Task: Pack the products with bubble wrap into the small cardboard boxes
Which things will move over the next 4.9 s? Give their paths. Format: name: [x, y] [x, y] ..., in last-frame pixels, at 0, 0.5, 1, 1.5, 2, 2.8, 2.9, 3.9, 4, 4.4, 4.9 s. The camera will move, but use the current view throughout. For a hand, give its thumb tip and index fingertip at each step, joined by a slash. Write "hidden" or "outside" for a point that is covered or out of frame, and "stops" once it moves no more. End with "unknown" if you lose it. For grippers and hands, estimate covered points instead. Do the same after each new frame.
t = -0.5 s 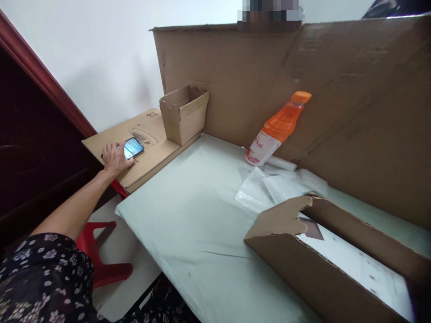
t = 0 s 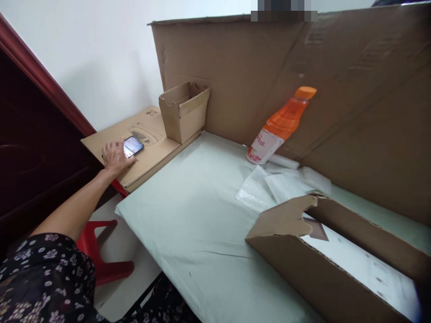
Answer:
small cardboard box with white product carton: hidden [360, 290] [325, 272] [249, 253] [254, 252] [298, 222] [302, 217] [335, 231] stops
long bubble wrap sheet: [326, 214] [326, 214] [326, 214] [326, 214] [357, 230] [354, 268] [361, 262] outside outside outside outside
bubble wrap sheet: [288, 187] [288, 187] [288, 187] [288, 187] [333, 214] hidden hidden [394, 289] stops
left hand: [133, 157]/[123, 142] [148, 154]/[142, 143] [254, 266]/[247, 236] [216, 258]/[199, 236] [217, 259]/[203, 236] [256, 232]/[241, 212] [259, 225]/[246, 207] outside/[237, 300] outside/[236, 306] outside outside

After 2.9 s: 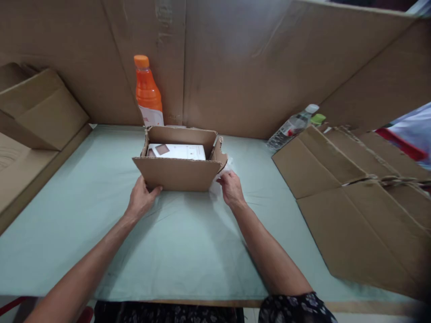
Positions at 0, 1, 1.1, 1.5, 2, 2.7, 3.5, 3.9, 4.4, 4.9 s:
long bubble wrap sheet: [224, 172] [190, 256] [190, 259] [187, 286] [202, 250] [198, 253] [197, 247] [192, 256] [187, 249] [187, 268]
left hand: [161, 185]/[152, 177] [174, 285]/[162, 249] [171, 290]/[162, 254] [164, 320]/outside [176, 281]/[183, 259] [173, 285]/[187, 271] [183, 260]/[187, 246] [180, 280]/[190, 260] [175, 258]/[179, 242] [174, 266]/[178, 257]
right hand: [220, 170]/[218, 170] [242, 211]/[238, 213] [233, 229]/[228, 231] [202, 228]/[196, 230] [229, 260]/[224, 251] [204, 286]/[196, 286] [208, 285]/[205, 265] [208, 276]/[201, 266] [197, 245]/[197, 230] [195, 260]/[193, 251]

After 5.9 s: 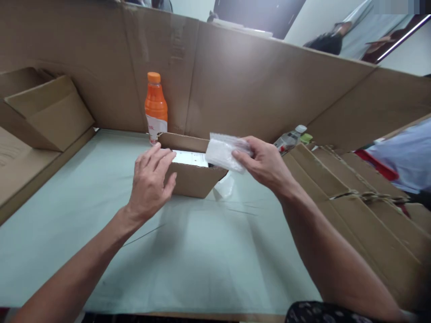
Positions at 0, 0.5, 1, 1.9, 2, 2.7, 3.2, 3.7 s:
small cardboard box with white product carton: [189, 167] [189, 167] [182, 167] [198, 237] [234, 242] [281, 192] [287, 176] [288, 175]
long bubble wrap sheet: [226, 153] [220, 157] [215, 160] [215, 160] [215, 160] [215, 160] hidden hidden
left hand: [172, 173]/[179, 156] [170, 174]/[179, 166] [159, 182]/[147, 164] [157, 266]/[148, 239] [187, 269]/[184, 241] [258, 192]/[251, 174] [266, 191]/[264, 176] [241, 245]/[249, 235]
right hand: [236, 152]/[233, 151] [209, 161]/[205, 161] [227, 180]/[226, 169] [244, 267]/[251, 243] [277, 277]/[284, 253] [286, 231]/[294, 218] [280, 222]/[284, 208] [263, 225]/[258, 216]

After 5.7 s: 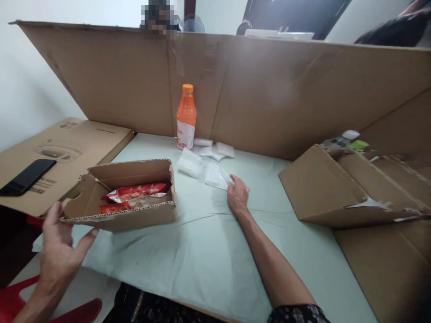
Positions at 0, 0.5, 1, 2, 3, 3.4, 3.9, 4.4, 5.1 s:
small cardboard box with red snack packets: [125, 197] [147, 191] [163, 186] [193, 172] stops
bubble wrap sheet: [218, 177] [235, 182] [235, 182] [225, 233] [220, 253] [219, 253] [218, 248] [216, 256] [230, 241]
right hand: [232, 184]/[231, 175] [197, 182]/[192, 174] [209, 196]/[201, 187] [241, 257]/[230, 246] [236, 290]/[234, 278] [227, 283]/[219, 276] [227, 275]/[219, 263] [223, 259]/[225, 247] [244, 243]/[241, 242]

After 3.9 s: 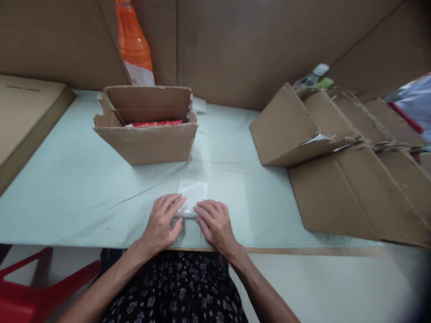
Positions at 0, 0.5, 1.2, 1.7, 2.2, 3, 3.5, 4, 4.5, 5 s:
small cardboard box with red snack packets: [150, 127] [150, 127] [150, 127] [157, 126] [148, 119] [186, 164] [184, 165] [311, 220] [319, 208] [316, 193]
bubble wrap sheet: [191, 199] [191, 206] [201, 191] [154, 128] [180, 179] [180, 179] [180, 179] hidden hidden hidden
left hand: [178, 214]/[186, 199] [179, 204]/[183, 190] [156, 175]/[156, 148] [130, 154]/[138, 151] [120, 152]/[102, 127] [148, 185]/[143, 174] [159, 186]/[151, 181] [264, 203]/[258, 178] [279, 218]/[279, 188] [277, 221]/[281, 191]
right hand: [199, 217]/[192, 210] [196, 207]/[198, 197] [211, 190]/[208, 189] [165, 118]/[166, 122] [175, 115]/[173, 117] [221, 197]/[225, 183] [223, 204]/[235, 155] [291, 249]/[327, 251] [284, 244]/[312, 239] [284, 244]/[301, 235]

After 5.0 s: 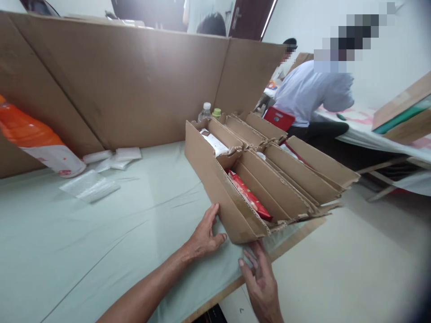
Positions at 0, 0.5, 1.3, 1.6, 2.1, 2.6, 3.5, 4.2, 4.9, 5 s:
left hand: [225, 239]/[220, 205] [185, 275]/[191, 244] [133, 302]/[146, 287] [138, 289]/[146, 265] [140, 287]/[148, 263] [142, 287]/[151, 265] [140, 292]/[149, 267] [150, 281]/[151, 253] [157, 292]/[162, 267] [159, 295]/[163, 264]
right hand: [242, 259]/[251, 239] [194, 258]/[189, 250] [145, 166]/[143, 167] [157, 167]/[151, 166] [159, 168]/[151, 166] [159, 167]/[151, 165] [160, 167]/[151, 166] [158, 167]/[149, 166] [157, 168]/[147, 170] [155, 169]/[147, 171]

